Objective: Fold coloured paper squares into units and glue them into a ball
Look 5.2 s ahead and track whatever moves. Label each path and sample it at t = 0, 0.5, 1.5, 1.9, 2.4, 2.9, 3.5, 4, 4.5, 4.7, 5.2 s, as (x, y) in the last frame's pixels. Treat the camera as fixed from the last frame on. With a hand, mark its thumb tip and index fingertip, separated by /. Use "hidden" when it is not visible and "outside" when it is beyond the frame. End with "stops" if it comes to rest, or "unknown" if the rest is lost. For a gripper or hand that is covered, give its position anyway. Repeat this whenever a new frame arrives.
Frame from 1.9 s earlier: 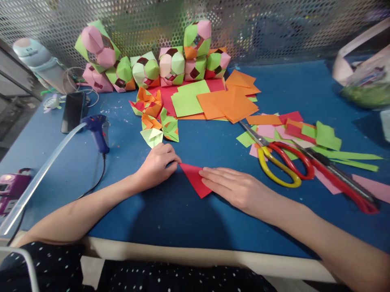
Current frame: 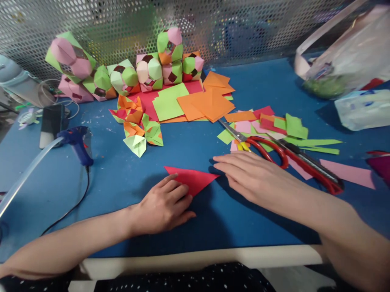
red paper square: (193, 180) (189, 177) (188, 180) (188, 182) (189, 182) (189, 181) (191, 179) (201, 187) (193, 165) (192, 168) (185, 179)
left hand: (194, 216)/(192, 201) (195, 217)/(187, 203) (196, 220)/(188, 205) (199, 218)/(190, 195) (191, 201)/(180, 184) (187, 200)/(176, 175) (178, 181)/(178, 182) (183, 184)/(181, 184) (169, 161)/(167, 164) (169, 163)/(169, 165) (166, 162)/(169, 164)
right hand: (227, 176)/(212, 170) (200, 209)/(188, 183) (196, 223)/(188, 178) (191, 225)/(187, 175) (193, 216)/(200, 173) (200, 207)/(212, 170) (216, 171)/(212, 144) (209, 173)/(211, 139) (203, 159)/(201, 143) (203, 163)/(198, 147) (200, 172)/(191, 174)

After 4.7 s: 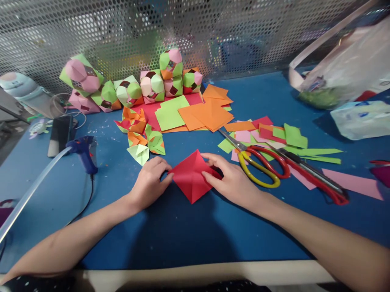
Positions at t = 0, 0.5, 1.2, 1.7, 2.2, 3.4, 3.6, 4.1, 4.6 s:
red paper square: (194, 177) (187, 188) (181, 191) (178, 192) (184, 189) stops
right hand: (205, 172)/(200, 156) (202, 181)/(194, 183) (200, 199)/(184, 196) (201, 203)/(183, 200) (202, 195)/(187, 193) (201, 204)/(193, 203) (201, 204)/(193, 203) (201, 205)/(192, 204) (201, 209)/(190, 202)

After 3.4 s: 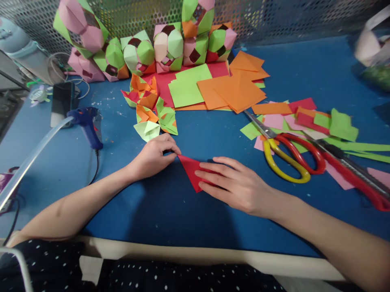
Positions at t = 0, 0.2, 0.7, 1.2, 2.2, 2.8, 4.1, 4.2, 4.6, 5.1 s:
red paper square: (194, 172) (194, 172) (194, 172) (197, 172) (196, 171) (197, 170) (192, 171) (187, 164) (189, 173) (194, 178)
left hand: (175, 153)/(181, 157) (175, 153)/(181, 157) (174, 153)/(180, 156) (178, 159)/(186, 161) (181, 155)/(179, 157) (193, 197)/(197, 191) (204, 210)/(196, 199) (204, 211)/(196, 200) stops
right hand: (211, 189)/(202, 188) (211, 189)/(201, 188) (211, 190)/(201, 188) (211, 194)/(198, 186) (210, 196)/(197, 186) (212, 195)/(199, 186) (209, 184)/(194, 170) (200, 184)/(185, 172) (194, 177)/(181, 165) (188, 164)/(180, 163)

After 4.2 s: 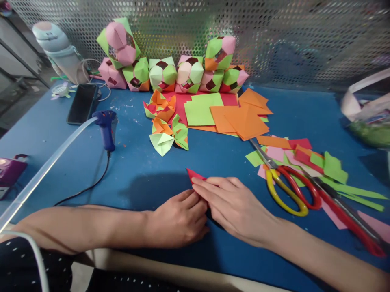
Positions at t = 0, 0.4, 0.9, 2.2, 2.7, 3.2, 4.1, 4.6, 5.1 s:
red paper square: (197, 178) (198, 188) (202, 194) (209, 188) (211, 190) (211, 190) (211, 181) stops
left hand: (210, 229)/(201, 216) (210, 229)/(200, 217) (210, 231)/(200, 219) (216, 224)/(202, 210) (210, 209)/(195, 190) (203, 199)/(193, 184) (195, 179)/(195, 178) (201, 172)/(199, 171) (196, 168)/(196, 164)
right hand: (210, 201)/(195, 186) (202, 193)/(190, 179) (199, 179)/(189, 176) (215, 200)/(211, 181) (238, 212)/(235, 195) (244, 207)/(240, 195) (232, 168)/(226, 156) (225, 179)/(228, 151) (222, 179)/(230, 148)

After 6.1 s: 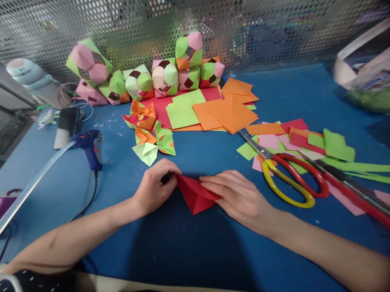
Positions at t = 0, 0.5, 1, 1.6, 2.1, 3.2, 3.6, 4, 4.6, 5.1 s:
red paper square: (196, 194) (198, 185) (197, 192) (190, 158) (192, 163) (192, 168) (195, 177) (195, 179) (195, 181) (193, 182)
left hand: (176, 176)/(182, 176) (191, 180)/(192, 171) (190, 188)/(190, 178) (187, 151)/(188, 143) (187, 155)/(186, 149) (184, 163)/(187, 155) (187, 162)/(195, 164) (191, 166)/(195, 175) (192, 166)/(192, 174) (192, 167)/(194, 165)
right hand: (214, 191)/(200, 186) (209, 183)/(204, 183) (205, 184)/(207, 180) (202, 144)/(201, 146) (200, 150)/(200, 148) (201, 153)/(201, 154) (199, 157)/(201, 156) (196, 162)/(199, 166) (197, 165)/(197, 171) (198, 165)/(197, 169)

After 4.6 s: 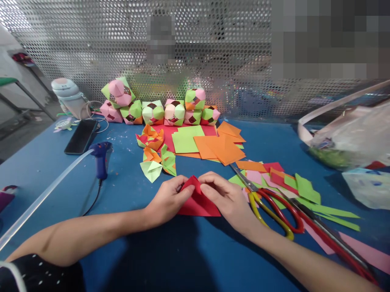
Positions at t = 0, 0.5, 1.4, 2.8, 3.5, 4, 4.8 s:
left hand: (194, 186)/(193, 194) (195, 186)/(196, 186) (188, 177)/(187, 181) (192, 189)/(194, 190) (195, 193)/(194, 188) (193, 193)/(194, 188) (192, 182)/(196, 179)
right hand: (200, 185)/(200, 190) (200, 185)/(199, 189) (194, 186)/(191, 184) (203, 190)/(195, 192) (203, 191)/(194, 193) (200, 190)/(195, 191) (199, 187)/(198, 185)

